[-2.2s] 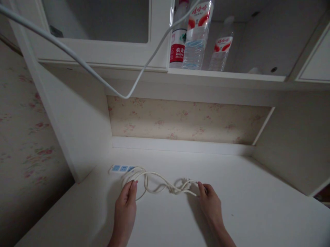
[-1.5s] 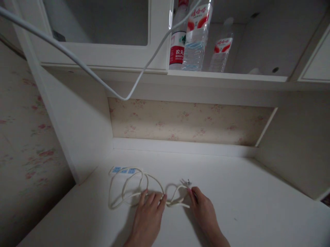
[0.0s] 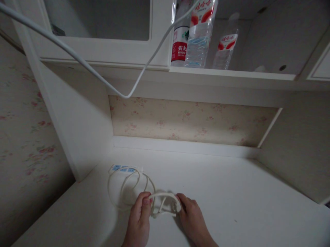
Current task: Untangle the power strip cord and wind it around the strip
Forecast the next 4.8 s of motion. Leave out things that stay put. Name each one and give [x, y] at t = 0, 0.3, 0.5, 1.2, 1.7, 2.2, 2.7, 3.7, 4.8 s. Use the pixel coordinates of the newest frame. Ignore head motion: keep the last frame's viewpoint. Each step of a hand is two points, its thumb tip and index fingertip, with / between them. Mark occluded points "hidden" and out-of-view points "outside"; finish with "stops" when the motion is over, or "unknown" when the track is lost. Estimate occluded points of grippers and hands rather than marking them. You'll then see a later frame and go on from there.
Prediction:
left hand: [145, 197]/[149, 198] [144, 196]/[147, 196] [151, 203]/[155, 202] [135, 190]/[137, 185] [136, 186]/[132, 185] [147, 196]/[149, 190] [160, 212]/[170, 201] [164, 210]/[168, 202] [176, 226]/[177, 204]
right hand: [177, 198]/[173, 202] [188, 193]/[188, 185] [175, 208]/[176, 193] [212, 184]/[208, 192] [231, 187]/[228, 194] [202, 185]/[203, 181] [174, 212]/[173, 191] [200, 187]/[200, 185] [201, 192]/[199, 190]

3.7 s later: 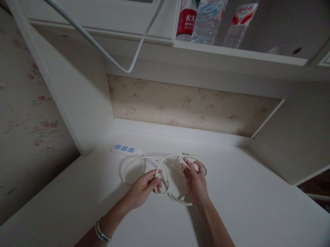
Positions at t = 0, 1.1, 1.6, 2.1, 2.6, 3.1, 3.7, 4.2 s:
white power strip with blue sockets and cord: [126, 149] [127, 149] [125, 150] [123, 149] [124, 148] [127, 152] [131, 154] [127, 156]
left hand: [160, 179]/[163, 174] [168, 191]/[171, 176] [153, 172]/[155, 173] [138, 167]/[139, 167] [160, 176]/[157, 187] [163, 203]/[170, 202] [126, 162]/[139, 156] [121, 163]/[128, 151]
right hand: [192, 165]/[192, 163] [193, 167]/[191, 166] [213, 164]/[213, 163] [236, 165]/[236, 165] [259, 157]/[261, 159] [274, 180]/[285, 186] [212, 170]/[212, 172] unknown

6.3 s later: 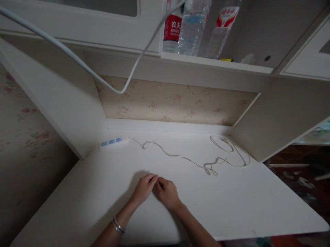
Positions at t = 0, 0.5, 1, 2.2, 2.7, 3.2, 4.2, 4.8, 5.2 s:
white power strip with blue sockets and cord: [113, 143] [113, 143] [118, 148] [147, 183] [151, 188] [142, 168] [151, 176] [148, 169] [160, 195]
left hand: [157, 176]/[155, 184] [148, 181]/[145, 190] [123, 164]/[124, 155] [143, 187]/[149, 174] [142, 195]/[153, 173] [136, 174]/[145, 155] [147, 186]/[151, 167] [146, 175]/[149, 161] [165, 215]/[163, 189]
right hand: [158, 181]/[155, 185] [141, 153]/[139, 146] [149, 166]/[152, 168] [151, 188]/[154, 182] [161, 165]/[165, 173] [160, 194]/[167, 195] [158, 170]/[159, 179] [162, 180]/[171, 182] [155, 161]/[166, 173]

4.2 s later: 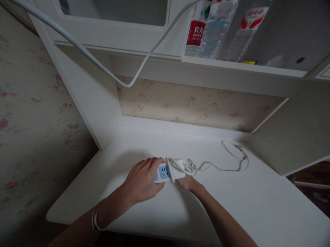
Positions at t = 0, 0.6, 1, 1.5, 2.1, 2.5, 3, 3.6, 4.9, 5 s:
white power strip with blue sockets and cord: [162, 172] [159, 166] [171, 191] [163, 173] [157, 159] [158, 169] [165, 200] [173, 205] [167, 169] [169, 171]
left hand: [160, 180]/[164, 163] [158, 170]/[161, 158] [175, 210]/[174, 185] [170, 185]/[166, 159] [162, 163]/[157, 155] [160, 174]/[157, 167] [172, 205]/[170, 203] [181, 229]/[179, 201] [173, 170]/[169, 166] [172, 170]/[169, 169]
right hand: [169, 167]/[169, 176] [174, 176]/[182, 180] [168, 158]/[178, 171] unknown

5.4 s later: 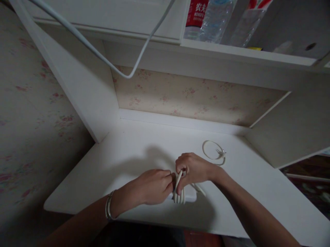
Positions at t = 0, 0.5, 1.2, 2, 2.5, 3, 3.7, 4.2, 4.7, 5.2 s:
white power strip with blue sockets and cord: [174, 191] [176, 206] [167, 166] [161, 156] [176, 188] [168, 159] [166, 159] [177, 175] [169, 149] [170, 142]
left hand: [173, 184]/[171, 187] [174, 222]/[182, 199] [163, 172]/[166, 164] [158, 162]/[157, 154] [167, 187]/[173, 182] [161, 162]/[162, 155] [158, 159]/[161, 157] [168, 179]/[171, 170] [162, 153]/[165, 141] [161, 145]/[163, 141]
right hand: [178, 193]/[183, 178] [178, 182]/[177, 175] [173, 173]/[171, 181] [176, 179]/[183, 182] [175, 152]/[183, 164] unknown

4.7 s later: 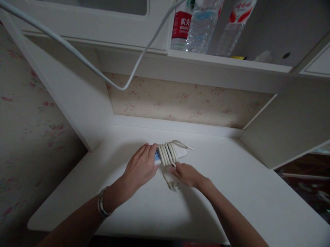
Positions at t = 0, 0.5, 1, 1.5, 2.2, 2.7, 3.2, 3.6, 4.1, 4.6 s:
white power strip with blue sockets and cord: [163, 155] [163, 148] [176, 178] [167, 152] [150, 142] [157, 157] [178, 193] [175, 177] [164, 156] [168, 164]
left hand: [155, 160]/[158, 148] [155, 151]/[157, 147] [166, 174]/[172, 170] [157, 156]/[159, 150] [143, 151]/[143, 144] [146, 158]/[150, 155] [165, 187]/[171, 183] [163, 181]/[169, 169] [155, 162]/[158, 150] [159, 167]/[162, 165]
right hand: [172, 170]/[173, 168] [170, 173]/[175, 172] [170, 146]/[177, 151] unknown

